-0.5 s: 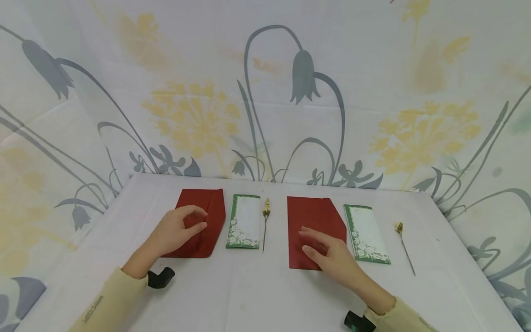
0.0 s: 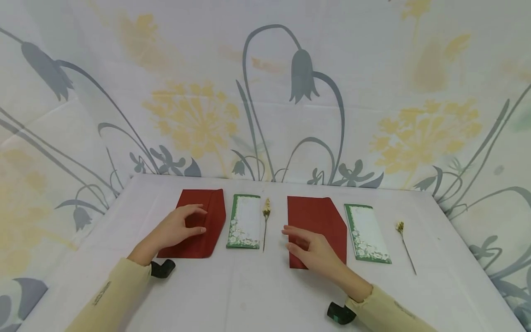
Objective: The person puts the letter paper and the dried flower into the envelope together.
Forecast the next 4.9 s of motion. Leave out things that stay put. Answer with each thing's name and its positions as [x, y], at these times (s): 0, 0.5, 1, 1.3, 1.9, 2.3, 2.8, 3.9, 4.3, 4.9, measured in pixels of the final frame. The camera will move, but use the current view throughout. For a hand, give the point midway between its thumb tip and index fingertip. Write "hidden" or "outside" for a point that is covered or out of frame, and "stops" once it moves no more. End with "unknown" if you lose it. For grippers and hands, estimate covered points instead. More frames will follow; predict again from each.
right hand: [286, 238] [267, 232] [243, 224] [231, 220] [213, 222] [213, 228] [212, 236] [212, 242] [212, 242] unknown

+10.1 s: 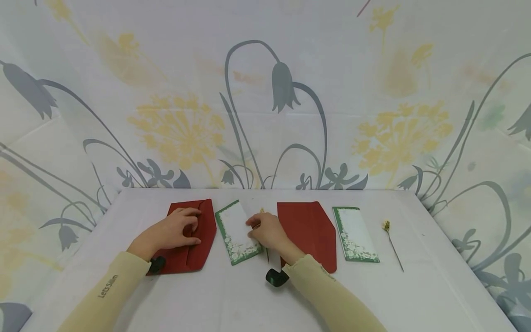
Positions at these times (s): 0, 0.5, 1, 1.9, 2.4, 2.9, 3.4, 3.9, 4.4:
green-bordered white letter paper: [238, 231] [242, 230] [241, 232] [222, 220] [213, 226] [207, 232] [206, 234] [202, 235] [199, 235]
right hand: [250, 229] [253, 225] [253, 228] [234, 220] [226, 224] [217, 230] [216, 231] [214, 232] [211, 233]

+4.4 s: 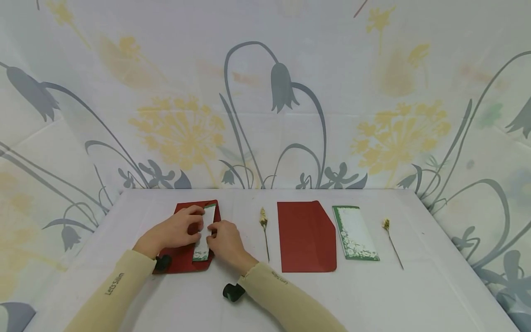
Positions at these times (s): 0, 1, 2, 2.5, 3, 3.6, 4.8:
right hand: [212, 232] [210, 228] [206, 225] [207, 223] [207, 225] [207, 225] [238, 219]

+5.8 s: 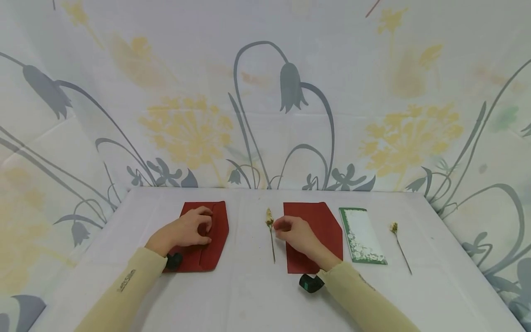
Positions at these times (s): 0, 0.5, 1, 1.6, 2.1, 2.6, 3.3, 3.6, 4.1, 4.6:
dried yellow flower: [271, 233] [265, 232] [268, 233] [264, 235] [268, 232] [269, 227] [266, 225] [259, 228] [246, 231] [229, 231]
right hand: [277, 230] [268, 232] [267, 236] [267, 235] [270, 231] [271, 226] [267, 225] [259, 226] [244, 227] [228, 224]

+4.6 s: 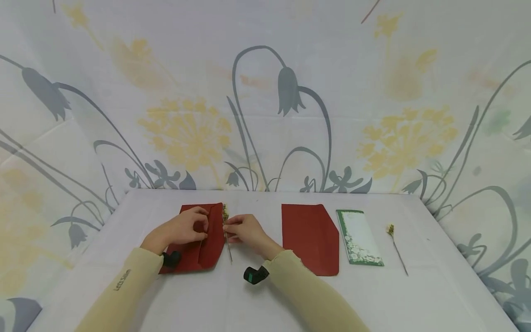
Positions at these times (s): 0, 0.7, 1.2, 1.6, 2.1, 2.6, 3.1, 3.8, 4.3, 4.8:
dried yellow flower: [227, 232] [213, 230] [209, 230] [209, 230] [205, 231] [201, 233] [202, 233] [202, 234] hidden hidden
right hand: [226, 226] [216, 226] [211, 227] [211, 226] [208, 227] [203, 229] [211, 226] [209, 222] [211, 224] [213, 223]

